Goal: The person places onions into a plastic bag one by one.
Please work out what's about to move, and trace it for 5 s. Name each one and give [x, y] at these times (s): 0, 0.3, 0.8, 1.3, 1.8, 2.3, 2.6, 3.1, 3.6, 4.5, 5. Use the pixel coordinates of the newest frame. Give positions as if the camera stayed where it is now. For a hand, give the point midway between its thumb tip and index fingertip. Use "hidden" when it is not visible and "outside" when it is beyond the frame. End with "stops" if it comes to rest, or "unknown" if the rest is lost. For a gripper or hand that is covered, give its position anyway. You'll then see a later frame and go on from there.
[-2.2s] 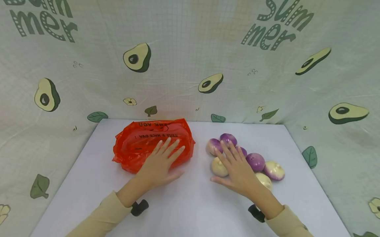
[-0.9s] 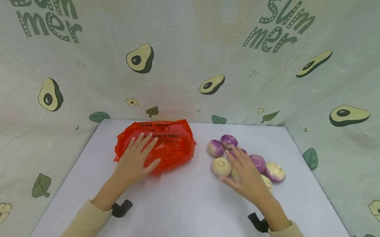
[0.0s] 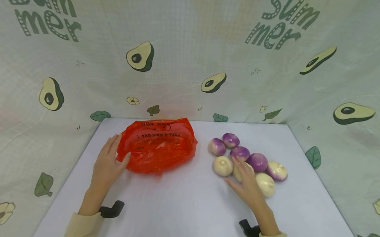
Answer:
red plastic bag: [157, 145] [157, 145] [157, 145] [157, 146] [157, 146] [157, 147] [158, 148] [158, 150] [158, 152] stops
white and purple onion: [223, 166] [223, 166] [223, 166] [219, 165] [216, 165] [216, 166] [217, 165] [215, 157] [193, 148] [171, 148] [175, 151]
left hand: [123, 146] [118, 146] [115, 147] [117, 149] [118, 152] [119, 154] [118, 156] [119, 161] [119, 165] [120, 167] [122, 167]
right hand: [231, 170] [230, 169] [227, 168] [224, 169] [220, 168] [220, 168] [221, 168] [218, 161] [196, 151] [171, 149] [174, 151]

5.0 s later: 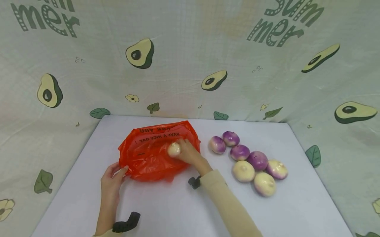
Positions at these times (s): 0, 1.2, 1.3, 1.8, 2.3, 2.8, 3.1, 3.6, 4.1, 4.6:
right hand: [174, 149] [182, 144] [185, 145] [204, 153] [223, 161] [237, 170] [245, 176] [247, 178] [245, 173] [246, 172]

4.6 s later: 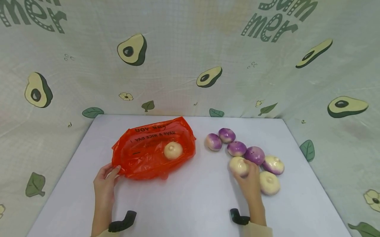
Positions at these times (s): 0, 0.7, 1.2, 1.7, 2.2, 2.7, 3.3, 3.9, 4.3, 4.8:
white and purple onion: [239, 167] [239, 166] [239, 166] [231, 169] [222, 163] [208, 153] [193, 146] [181, 146] [174, 147] [167, 148]
right hand: [243, 169] [242, 169] [242, 169] [234, 172] [224, 166] [209, 155] [194, 149] [181, 148] [174, 148] [164, 150]

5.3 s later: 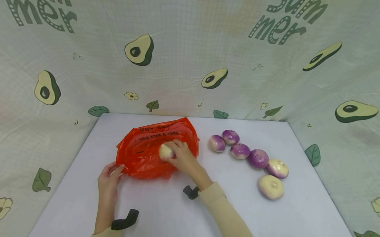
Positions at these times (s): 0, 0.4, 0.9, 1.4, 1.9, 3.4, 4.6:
right hand: [164, 153] [164, 154] [167, 157] [169, 153] [175, 149] [215, 160] [260, 172]

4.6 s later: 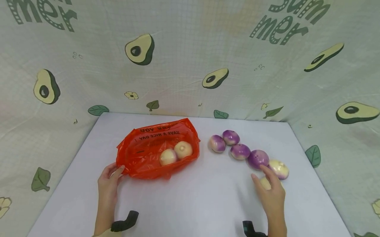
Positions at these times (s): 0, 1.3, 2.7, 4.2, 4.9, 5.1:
white and purple onion: [270, 186] [273, 189] [273, 188] [242, 177] [229, 171] [225, 167]
right hand: [260, 173] [280, 189] [278, 189] [244, 178] [231, 172] [226, 167]

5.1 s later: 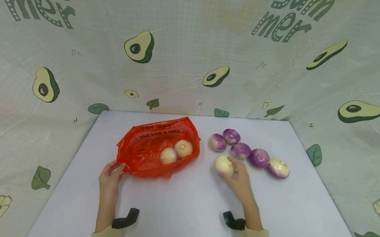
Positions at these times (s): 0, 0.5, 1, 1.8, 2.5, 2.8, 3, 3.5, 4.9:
white and purple onion: [225, 166] [210, 155] [192, 153] [173, 153] [161, 156] [156, 158] [153, 160] [141, 163] [141, 163]
right hand: [226, 167] [211, 157] [191, 154] [172, 154] [156, 157] [150, 160] [147, 162] [146, 167] [181, 151]

